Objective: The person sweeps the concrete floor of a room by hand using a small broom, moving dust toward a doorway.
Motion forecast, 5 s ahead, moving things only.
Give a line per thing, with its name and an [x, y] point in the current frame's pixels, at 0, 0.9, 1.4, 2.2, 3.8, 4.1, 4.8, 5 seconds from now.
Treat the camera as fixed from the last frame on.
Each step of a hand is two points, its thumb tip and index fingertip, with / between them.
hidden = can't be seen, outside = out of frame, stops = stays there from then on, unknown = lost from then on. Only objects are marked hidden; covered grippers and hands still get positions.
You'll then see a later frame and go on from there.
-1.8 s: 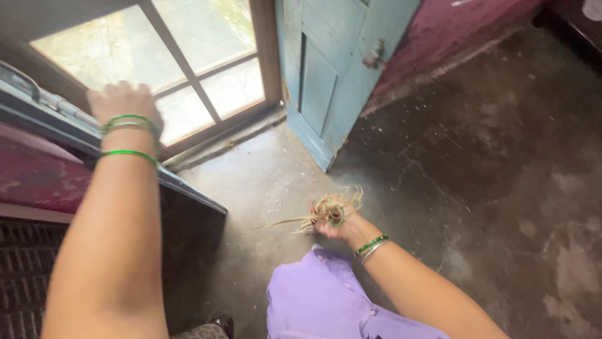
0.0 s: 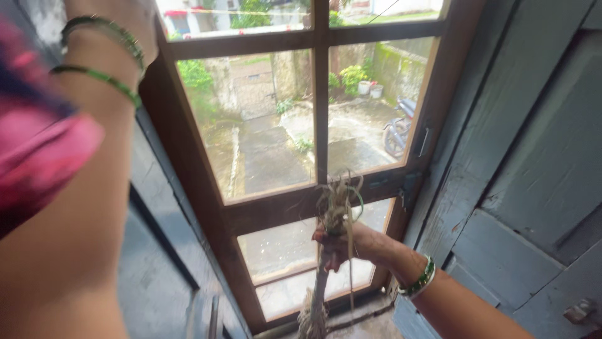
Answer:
small straw broom: [324, 268] [433, 307] [453, 331] [428, 302] [381, 256] [385, 247] [360, 208] [359, 209]
right hand: [320, 233]/[318, 240] [439, 298]/[444, 305] [469, 338]/outside [465, 313]/[435, 316] [380, 246]/[387, 255] [381, 230]/[388, 219] [352, 191]/[363, 165] [355, 192]/[360, 172]

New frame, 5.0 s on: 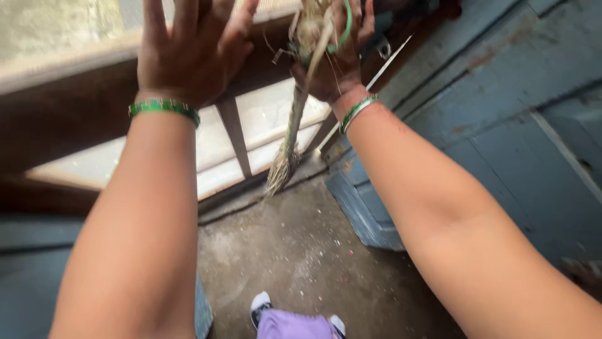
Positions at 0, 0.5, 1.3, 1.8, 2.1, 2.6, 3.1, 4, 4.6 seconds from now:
small straw broom: [299, 104] [297, 91] [302, 205] [315, 295] outside outside outside outside outside
wooden framed screen door: [216, 75] [215, 54] [133, 144] stops
left hand: [237, 51]/[239, 8] [233, 54]/[224, 10] [240, 210]/[236, 215] [319, 283]/[312, 298] [352, 337]/[353, 337] outside outside outside outside
right hand: [292, 64]/[306, 12] [283, 40]/[293, 25] [303, 209]/[307, 206] outside/[331, 337] outside outside outside outside outside

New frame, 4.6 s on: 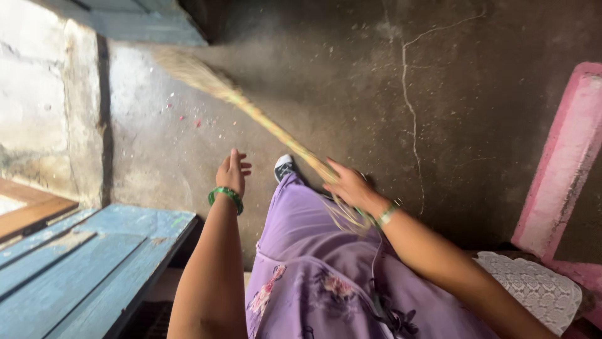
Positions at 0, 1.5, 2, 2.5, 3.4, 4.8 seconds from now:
small straw broom: [265, 122] [543, 160] [559, 199] [591, 83] [582, 257] outside
left hand: [235, 149]/[246, 155] [488, 143]/[473, 145] [548, 134]/[534, 133] [558, 113]/[537, 115] [559, 267]/[543, 260] outside/[601, 232]
right hand: [327, 186]/[329, 158] [510, 229]/[516, 223] [539, 212]/[533, 212] [570, 130]/[570, 124] [568, 253]/[560, 255] outside

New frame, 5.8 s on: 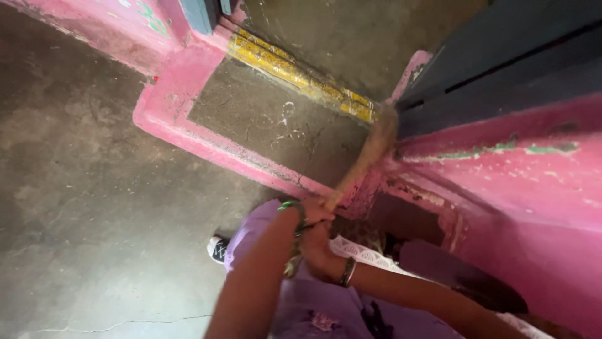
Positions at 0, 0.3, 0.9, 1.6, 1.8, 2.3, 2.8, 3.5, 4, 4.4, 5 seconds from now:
small straw broom: [350, 179] [320, 144] [225, 108] [154, 159] [203, 142] [173, 202] [121, 298] [217, 304] outside [147, 258] [8, 257]
left hand: [332, 218]/[330, 204] [315, 182]/[310, 177] [257, 137]/[245, 133] [226, 171]/[209, 175] [253, 179]/[235, 177] [221, 210]/[219, 214] [175, 329]/[165, 331] [216, 338]/[219, 335] outside [146, 289]/[151, 282] [40, 271]/[44, 273]
right hand: [299, 228]/[302, 219] [296, 201]/[296, 193] [251, 157]/[242, 142] [244, 193]/[229, 175] [250, 204]/[242, 185] [232, 239]/[221, 225] [197, 299]/[199, 276] [221, 274]/[218, 270] [175, 268]/[171, 265] [114, 202]/[110, 203] [126, 143]/[123, 146]

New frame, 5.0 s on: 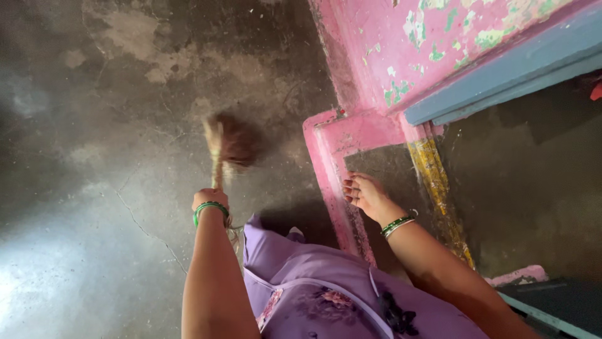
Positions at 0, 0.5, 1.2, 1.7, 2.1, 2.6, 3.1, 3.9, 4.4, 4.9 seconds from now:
small straw broom: [218, 169] [304, 104] [205, 120] [175, 86] [316, 63] [226, 111] [208, 44] [247, 54] outside [308, 10]
left hand: [224, 195]/[222, 197] [310, 144]/[300, 136] [204, 146]/[207, 155] [213, 116]/[207, 116] [307, 98]/[304, 92] [224, 139]/[222, 145] [249, 81]/[237, 79] [248, 77]/[243, 85] [250, 47]/[237, 41] [288, 12]/[288, 14]
right hand: [355, 177]/[349, 175] [353, 136]/[348, 133] [322, 105]/[317, 105] [299, 73]/[292, 73] [326, 25]/[318, 27] [320, 8]/[314, 11] [307, 3]/[300, 6] [363, 3]/[357, 4] outside outside

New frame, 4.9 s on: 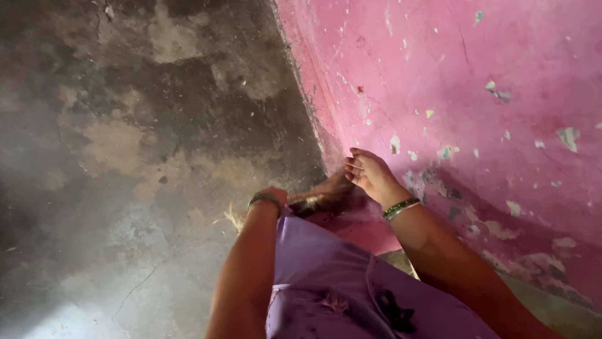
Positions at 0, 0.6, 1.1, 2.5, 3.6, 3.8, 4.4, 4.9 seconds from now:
small straw broom: [301, 199] [234, 113] [131, 167] [176, 186] [283, 74] [232, 85] [218, 35] [242, 21]
left hand: [280, 207]/[280, 200] [223, 135]/[221, 132] [154, 194]/[150, 197] [183, 213]/[181, 218] [278, 91]/[278, 102] [240, 110]/[238, 120] [251, 83]/[241, 81] [240, 46]/[237, 52]
right hand: [359, 157]/[353, 153] [322, 150]/[316, 148] [292, 134]/[285, 132] [272, 124]/[266, 123] [317, 22]/[310, 24] [322, 11]/[314, 14] outside outside

